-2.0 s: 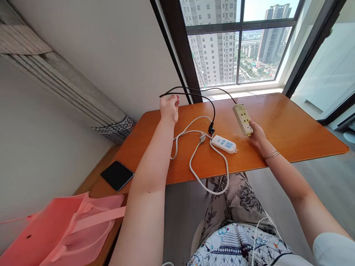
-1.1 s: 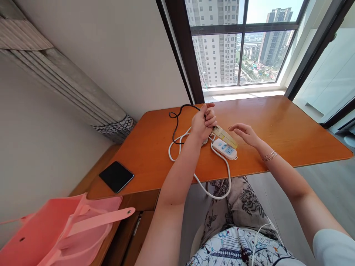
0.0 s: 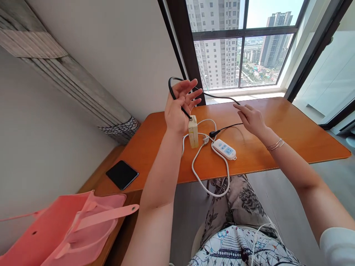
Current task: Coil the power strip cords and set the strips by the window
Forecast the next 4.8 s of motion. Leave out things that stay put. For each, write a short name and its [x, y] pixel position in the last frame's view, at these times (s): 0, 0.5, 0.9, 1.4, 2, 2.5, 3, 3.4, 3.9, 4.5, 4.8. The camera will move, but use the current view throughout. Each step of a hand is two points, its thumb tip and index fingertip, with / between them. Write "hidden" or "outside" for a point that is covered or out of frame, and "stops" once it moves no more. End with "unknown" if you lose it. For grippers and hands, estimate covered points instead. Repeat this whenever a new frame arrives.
cream power strip with black cord: [193, 132] [206, 149] [219, 163] [214, 150] [221, 151] [219, 150] [221, 143] [220, 142] [208, 132] [198, 133] [211, 150]
left hand: [185, 94]/[186, 83] [215, 112]/[217, 107] [212, 103]/[219, 122] [217, 110]/[215, 120] [206, 106]/[211, 113] [206, 106]/[208, 115] [195, 101]/[202, 111] [187, 100]/[201, 105] [176, 96]/[189, 111] [187, 93]/[190, 107] [209, 106]/[213, 111]
right hand: [240, 112]/[234, 105] [222, 121]/[216, 120] [218, 110]/[212, 107] [225, 98]/[224, 101] [234, 107]/[228, 103] [239, 111]/[232, 109] [231, 122]/[225, 116] [229, 137]/[224, 122] [226, 139]/[217, 128] [208, 123]/[205, 126] [201, 127]/[198, 124]

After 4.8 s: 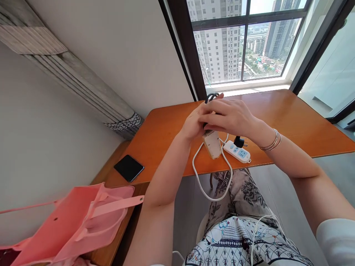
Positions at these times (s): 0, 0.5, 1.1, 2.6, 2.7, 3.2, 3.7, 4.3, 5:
cream power strip with black cord: [212, 144] [214, 155] [217, 151] [220, 146] [220, 146] [217, 146] [214, 143] [214, 145] [218, 147]
left hand: [209, 99]/[213, 105] [213, 106]/[213, 121] [210, 103]/[209, 121] [208, 109]/[210, 127] [208, 108]/[209, 127] [206, 102]/[205, 125] [198, 98]/[205, 119] [202, 100]/[204, 120] [200, 96]/[207, 118]
right hand: [202, 121]/[199, 117] [218, 118]/[219, 116] [229, 103]/[227, 114] [225, 120]/[222, 120] [226, 120]/[222, 121] [225, 121]/[222, 127] [222, 117]/[219, 125] [228, 119]/[221, 120] [223, 117]/[227, 122]

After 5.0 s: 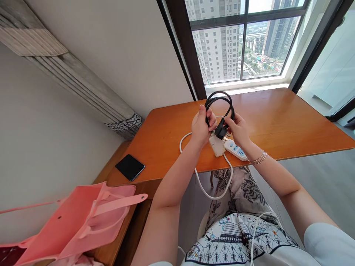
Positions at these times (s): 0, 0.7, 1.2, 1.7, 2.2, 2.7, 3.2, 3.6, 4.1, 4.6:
left hand: [199, 95]/[206, 116] [205, 95]/[209, 117] [204, 97]/[208, 117] [210, 101]/[210, 118] [212, 100]/[211, 117] [216, 100]/[214, 117] [209, 102]/[208, 118] [207, 99]/[208, 118] [204, 97]/[206, 114] [213, 98]/[213, 117]
right hand: [222, 116]/[226, 120] [226, 116]/[229, 114] [230, 127]/[232, 119] [227, 142]/[228, 125] [226, 125]/[235, 123] [225, 121]/[239, 124] [239, 123]/[232, 125] [235, 122]/[230, 125] [237, 117]/[233, 121] [236, 109]/[231, 118]

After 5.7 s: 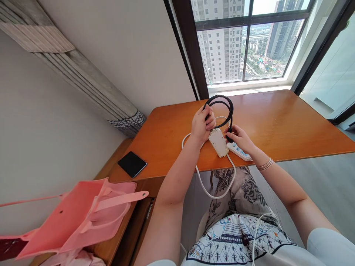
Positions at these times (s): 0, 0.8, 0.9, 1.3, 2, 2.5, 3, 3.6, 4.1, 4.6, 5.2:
cream power strip with black cord: [219, 143] [221, 143] [221, 144] [225, 147] [225, 149] [224, 147] [218, 143] [218, 146] [222, 144] [225, 142] [230, 147]
left hand: [211, 98]/[209, 114] [225, 107]/[220, 117] [227, 112]/[224, 120] [232, 128]/[235, 125] [236, 133]/[238, 132] [230, 125]/[228, 128] [204, 129]/[210, 131] [212, 143]/[211, 132] [214, 141]/[213, 132] [218, 141]/[216, 131] [222, 146]/[221, 134]
right hand: [225, 133]/[226, 130] [234, 119]/[230, 121] [236, 118]/[232, 121] [234, 124]/[233, 114] [248, 106]/[233, 120] [243, 118]/[231, 124] [230, 144]/[222, 136] [220, 156]/[217, 145] [224, 152]/[228, 137] [234, 148]/[232, 132] [237, 147]/[231, 134]

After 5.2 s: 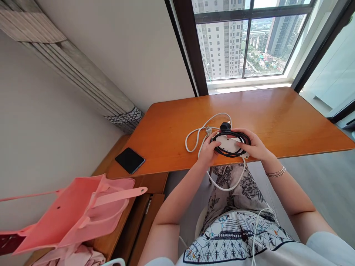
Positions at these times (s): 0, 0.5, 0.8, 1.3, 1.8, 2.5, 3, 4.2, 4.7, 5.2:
cream power strip with black cord: [229, 144] [228, 141] [227, 140] [225, 139] [235, 127] [237, 133] [236, 129] [269, 107] [269, 102] [268, 101]
left hand: [221, 143]/[220, 131] [224, 145]/[221, 128] [223, 146]/[220, 127] [231, 150]/[225, 131] [240, 155]/[252, 152] [237, 134]/[236, 135] [235, 127]/[232, 132] [221, 128]/[222, 128] [224, 135]/[225, 134] [225, 137]/[228, 137]
right hand: [236, 143]/[230, 131] [239, 142]/[233, 128] [239, 144]/[230, 131] [236, 136]/[236, 127] [240, 132]/[236, 130] [239, 136]/[231, 134] [238, 136]/[238, 134] [269, 110]/[270, 112] [272, 105]/[271, 104] unknown

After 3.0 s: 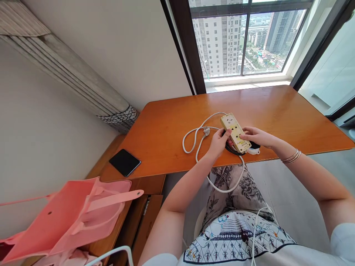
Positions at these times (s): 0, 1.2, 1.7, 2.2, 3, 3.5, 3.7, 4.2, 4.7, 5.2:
cream power strip with black cord: [236, 133] [269, 106] [268, 101] [268, 100] [268, 94] stops
white power strip with white cord: [254, 149] [254, 149] [254, 149] [254, 149] [243, 143] [254, 131] [269, 119] [259, 122] [278, 116] [278, 110]
left hand: [234, 127]/[231, 132] [220, 128]/[220, 128] [222, 135]/[224, 134] [224, 138]/[227, 137] [221, 136]/[224, 135] [217, 138]/[217, 128] [206, 132]/[206, 124] [195, 121]/[195, 119] [216, 125]/[218, 126] [232, 124]/[231, 127]
right hand: [238, 136]/[237, 134] [268, 108]/[269, 110] [271, 103]/[270, 103] unknown

